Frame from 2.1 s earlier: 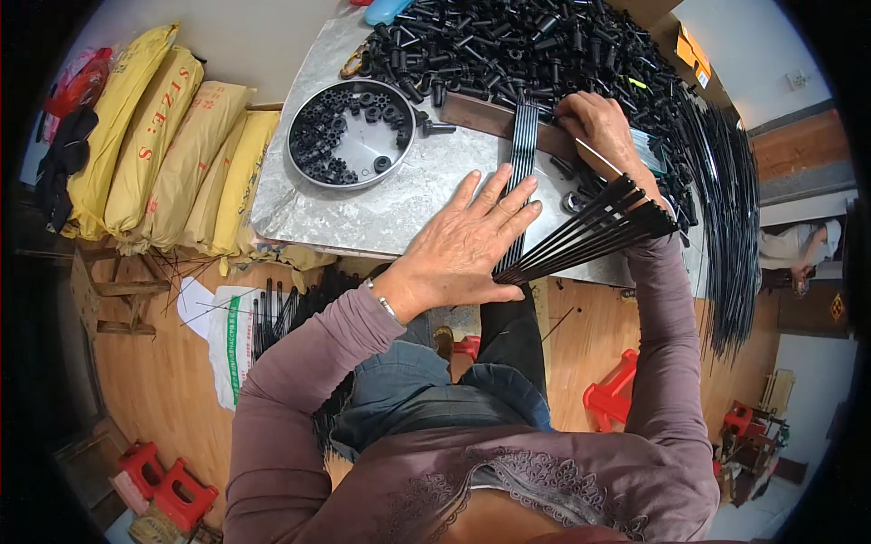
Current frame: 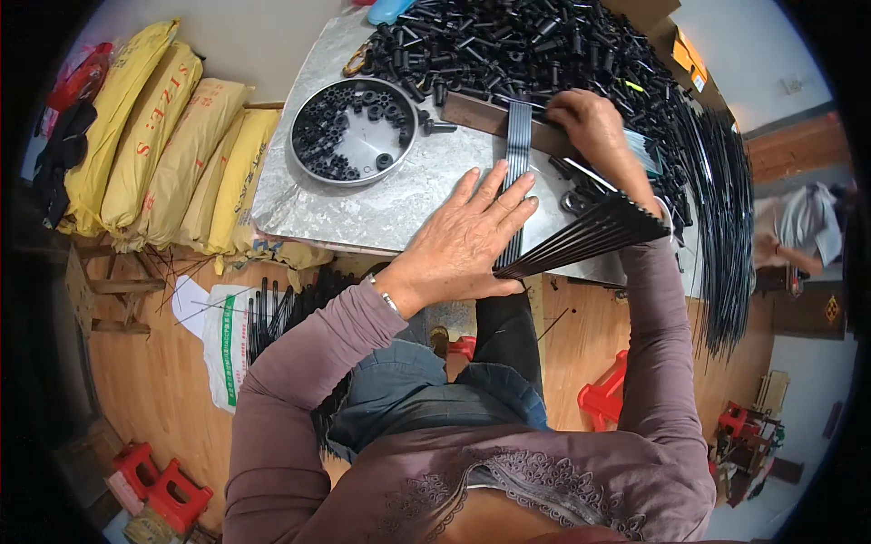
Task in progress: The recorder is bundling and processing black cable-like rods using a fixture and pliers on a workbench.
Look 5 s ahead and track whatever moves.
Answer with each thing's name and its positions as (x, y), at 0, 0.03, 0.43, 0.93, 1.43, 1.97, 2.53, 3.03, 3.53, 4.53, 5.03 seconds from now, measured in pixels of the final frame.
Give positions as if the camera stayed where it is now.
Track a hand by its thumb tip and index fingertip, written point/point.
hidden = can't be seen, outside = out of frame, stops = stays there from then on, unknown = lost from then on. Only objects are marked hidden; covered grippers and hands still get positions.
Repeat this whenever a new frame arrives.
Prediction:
bundle of black umbrella ribs: (520, 234) (518, 231) (513, 228) (512, 230) (516, 232) (512, 231) (515, 231) (513, 227) (512, 217) (508, 196) (450, 283)
thin silver wire: (531, 105) (523, 103) (506, 109) (506, 109) (506, 109) (506, 109) (506, 109) (506, 109) (506, 109) hidden hidden
thin silver wire: hidden hidden hidden (615, 138) (531, 114) (532, 115) (525, 109) (514, 105) (511, 103) hidden hidden
left hand: (515, 283)/(531, 205) (514, 283)/(531, 205) (507, 298)/(537, 222) (503, 307)/(536, 225) (507, 304)/(537, 224) (505, 300)/(535, 224) (496, 299)/(538, 221) (509, 295)/(535, 221) unknown
right hand: (548, 107)/(548, 101) (546, 108)/(545, 103) (626, 125)/(628, 121) (638, 137)/(641, 135) (561, 121)/(559, 116) (564, 123)/(560, 119) (553, 116)/(551, 112) (542, 106)/(541, 102) (542, 105)/(535, 100) (516, 183)/(501, 159) (496, 355)/(494, 357)

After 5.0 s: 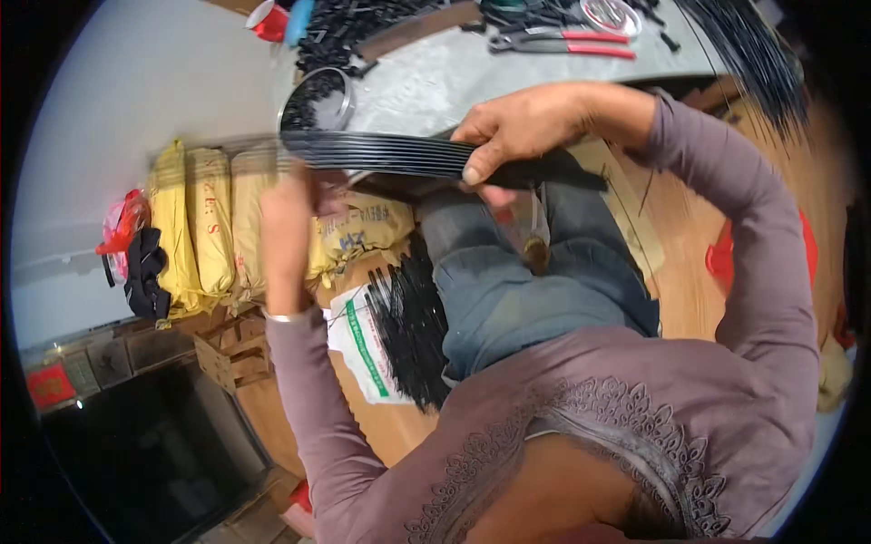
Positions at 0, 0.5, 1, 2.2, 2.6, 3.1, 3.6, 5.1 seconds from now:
bundle of black umbrella ribs: (395, 154) (512, 286) (449, 38) (555, 236) (541, 253) (547, 230) (541, 191) (526, 234)
thin silver wire: hidden hidden hidden hidden (514, 149) (537, 162) (533, 152) (516, 154)
thin silver wire: hidden hidden hidden hidden (505, 151) (531, 149) (529, 137) (503, 146)
left hand: (311, 167)/(332, 181) (533, 273)/(532, 287) (480, 86)/(498, 93) (541, 172)/(568, 172) (516, 167)/(525, 152) (507, 152)/(501, 119) outside (455, 150)/(463, 139)
right hand: (470, 192)/(483, 199) (532, 264)/(524, 249) (506, 222)/(500, 201) (765, 153)/(522, 123) (588, 127)/(579, 136) (530, 189)/(508, 197) (526, 166)/(507, 176) (503, 184)/(488, 190)

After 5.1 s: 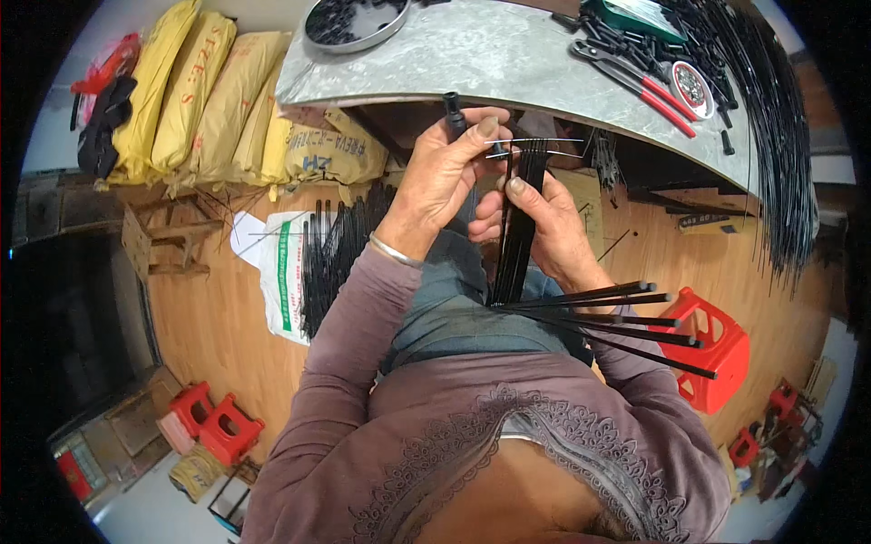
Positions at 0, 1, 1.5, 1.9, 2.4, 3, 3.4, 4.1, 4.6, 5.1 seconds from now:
bundle of black umbrella ribs: (516, 238) (517, 249) (521, 248) (515, 245) (513, 249) (516, 256) (520, 258) (518, 272) stops
black plastic umbrella runner: (455, 114) (462, 114) (430, 122) (457, 148) (462, 148) (468, 155) (461, 164) (511, 118) (517, 116) (513, 123)
slim black plastic sleeve: (498, 147) (519, 138) (506, 136) (495, 135) (496, 139) (500, 145) (497, 149) (517, 173) (524, 159) (520, 163)
thin silver wire: (533, 152) (542, 160) (550, 162) (541, 164) (524, 155) (525, 160) (539, 165) stops
thin silver wire: (536, 140) (545, 146) (550, 148) (544, 151) (521, 145) (523, 151) (531, 153) stops
left hand: (486, 119)/(498, 112) (508, 125)/(511, 114) (479, 120)/(490, 119) (502, 170)/(498, 146) (501, 172)/(503, 145) (501, 172)/(502, 157) (498, 171)/(490, 165) (521, 109)/(531, 114) (532, 120)/(531, 107) (533, 125)/(532, 117)
right hand: (517, 178)/(496, 175) (516, 189)/(499, 179) (509, 189)/(505, 173) (504, 208)/(513, 196) (489, 208)/(500, 228) (503, 211)/(491, 230) (496, 200)/(496, 177) (506, 196)/(506, 184) (513, 189)/(511, 185) (512, 184)/(511, 182)

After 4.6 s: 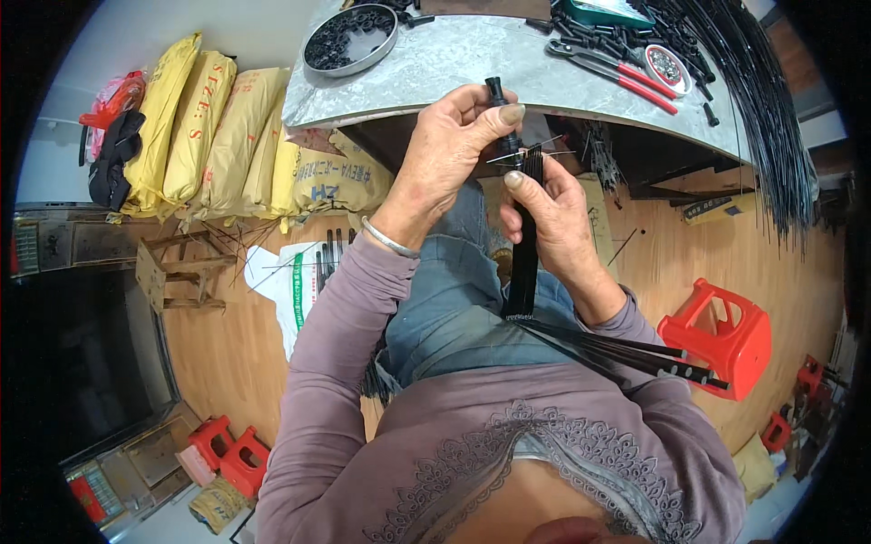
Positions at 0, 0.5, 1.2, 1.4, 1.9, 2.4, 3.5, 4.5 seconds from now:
bundle of black umbrella ribs: (524, 252) (522, 253) (520, 256) (515, 254) (521, 265) (530, 269) (519, 211) (528, 228)
black plastic umbrella runner: (502, 109) (500, 115) (502, 119) (491, 120) (499, 125) (508, 126) (536, 95) (535, 105)
thin silver wire: (533, 155) (534, 153) (532, 156) (531, 160) (531, 162) (545, 163) (569, 144) (563, 151)
thin silver wire: (527, 148) (523, 147) (523, 150) (519, 149) (515, 158) (531, 156) (562, 132) (556, 143)
left hand: (516, 108)/(515, 101) (517, 113)/(516, 108) (516, 161)/(510, 144) (510, 163)/(499, 141) (510, 172)/(508, 145) (515, 179)/(521, 146) (545, 138)/(532, 117) (534, 151)/(523, 126)
right hand: (508, 177)/(507, 176) (507, 172)/(506, 173) (504, 173)/(494, 171) (502, 185)/(504, 178) (504, 197)/(501, 202) (518, 191)/(498, 180) (534, 150)/(544, 130) (532, 172)/(544, 194)

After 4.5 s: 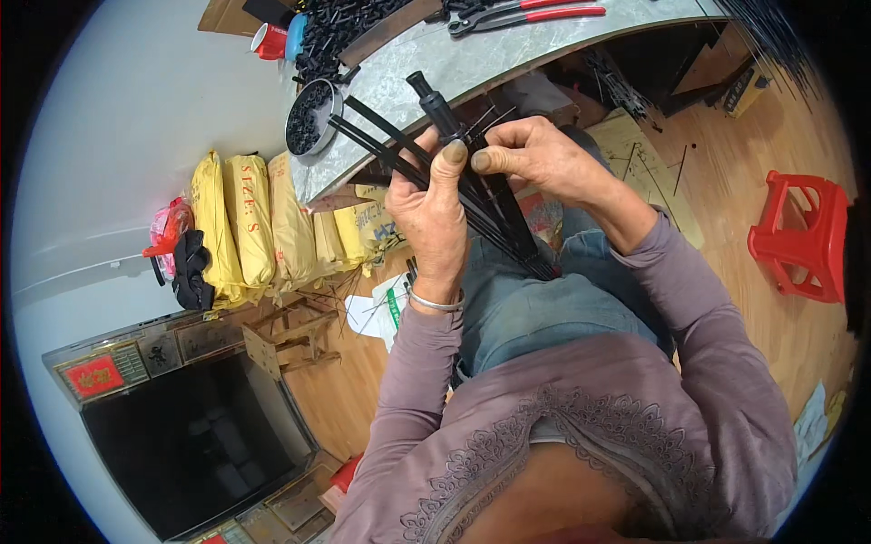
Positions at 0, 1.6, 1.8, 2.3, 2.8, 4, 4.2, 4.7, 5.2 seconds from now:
bundle of black umbrella ribs: (490, 211) (495, 214) (493, 212) (486, 214) (489, 213) (479, 202) (473, 200) stops
thin silver wire: (487, 126) (486, 129) (477, 133) (488, 134) (482, 134) (469, 138) (453, 132) (466, 137) (474, 140)
left hand: (452, 146)/(439, 127) (446, 151)/(433, 131) (446, 153)/(438, 133) (456, 148)/(444, 130) (455, 147)/(444, 120) (429, 138)/(474, 127) (415, 131)/(462, 125) (420, 138)/(461, 129) (423, 139)/(468, 129)
right hand: (468, 161)/(498, 172) (466, 159)/(484, 176) (465, 161)/(486, 179) (461, 172)/(491, 184) (467, 172)/(498, 178) (457, 167)/(458, 131) (449, 151)/(454, 117) (482, 139)/(485, 146) (489, 125)/(490, 145)

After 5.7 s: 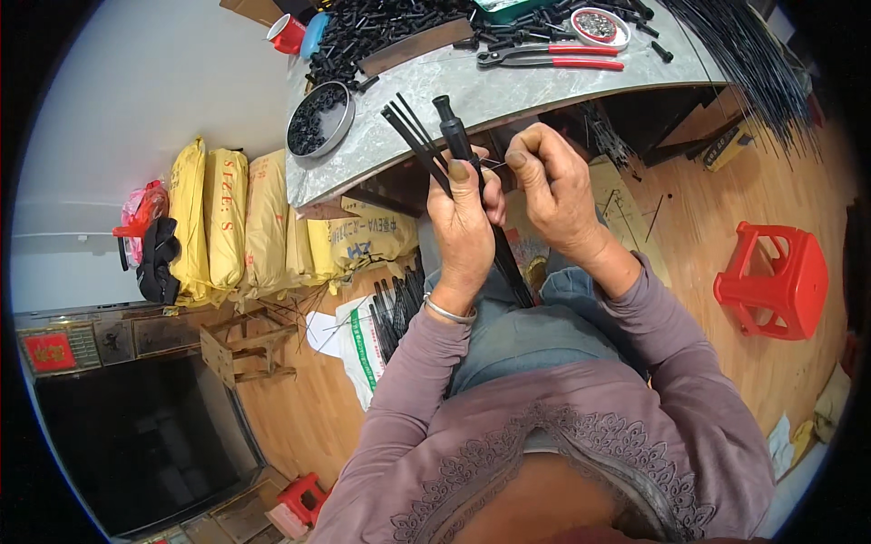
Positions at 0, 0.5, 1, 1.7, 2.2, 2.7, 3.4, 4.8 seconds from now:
bundle of black umbrella ribs: (487, 224) (484, 222) (469, 218) (467, 219) (477, 215) (464, 220) (465, 217) (476, 222)
black plastic umbrella runner: (453, 131) (454, 141) (438, 142) (434, 135) (457, 130) (444, 139) (455, 138) (461, 135)
red-handled pincer pliers: (547, 57) (547, 57) (535, 62) (545, 163) (569, 221) (555, 220) (554, 241) (582, 219)
thin silver wire: (493, 163) (491, 172) (484, 177) (475, 168) (497, 171) hidden hidden hidden
left hand: (453, 159)/(486, 156) (448, 167)/(480, 157) (442, 168)/(476, 173) (441, 161)/(472, 165) (463, 159)/(487, 169) (438, 170)/(483, 179) (451, 171)/(487, 180) (446, 163)/(497, 181)
right hand: (513, 151)/(516, 155) (510, 150)/(509, 166) (550, 73)/(560, 60) (594, 176)/(581, 151) (598, 257)/(593, 255) (594, 266)/(593, 259) (570, 266)/(568, 287) (589, 257)/(586, 260)

